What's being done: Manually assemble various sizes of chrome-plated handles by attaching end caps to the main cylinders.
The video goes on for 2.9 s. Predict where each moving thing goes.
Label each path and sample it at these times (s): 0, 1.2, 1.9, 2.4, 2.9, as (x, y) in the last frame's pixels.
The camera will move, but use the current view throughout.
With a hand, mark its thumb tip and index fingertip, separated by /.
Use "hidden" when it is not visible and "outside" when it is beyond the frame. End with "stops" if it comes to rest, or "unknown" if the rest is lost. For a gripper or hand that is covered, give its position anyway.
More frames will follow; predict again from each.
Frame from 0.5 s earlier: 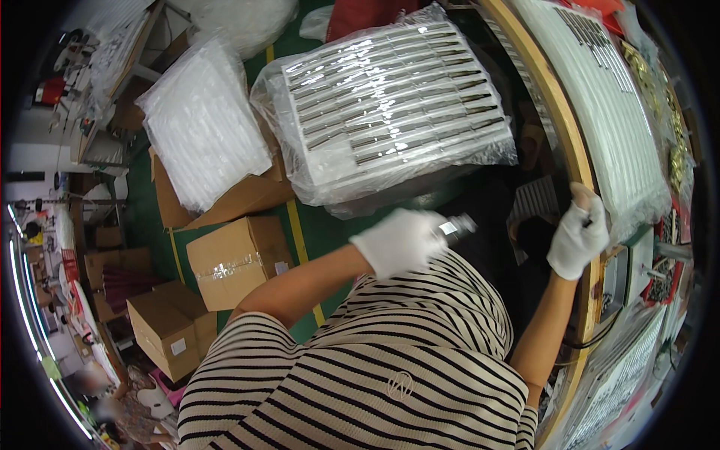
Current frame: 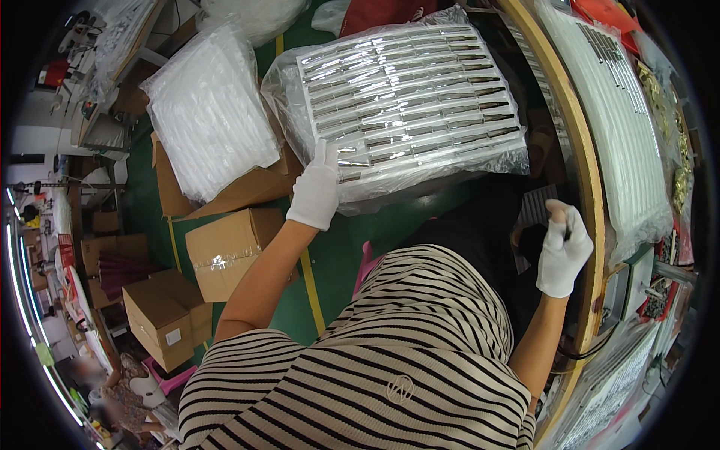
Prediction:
short chrome cylinder: (347, 151) (578, 126) (655, 183) hidden hidden
thin chrome tube: hidden (521, 343) (521, 302) (602, 285) (555, 282)
left hand: (325, 184)/(330, 156) (551, 127)/(550, 126) (650, 171)/(649, 173) (636, 303)/(682, 245) (627, 304)/(663, 268)
right hand: (552, 213)/(550, 207) (520, 350)/(507, 344) (520, 305)/(510, 298) (607, 274)/(614, 269) (556, 294)/(545, 294)

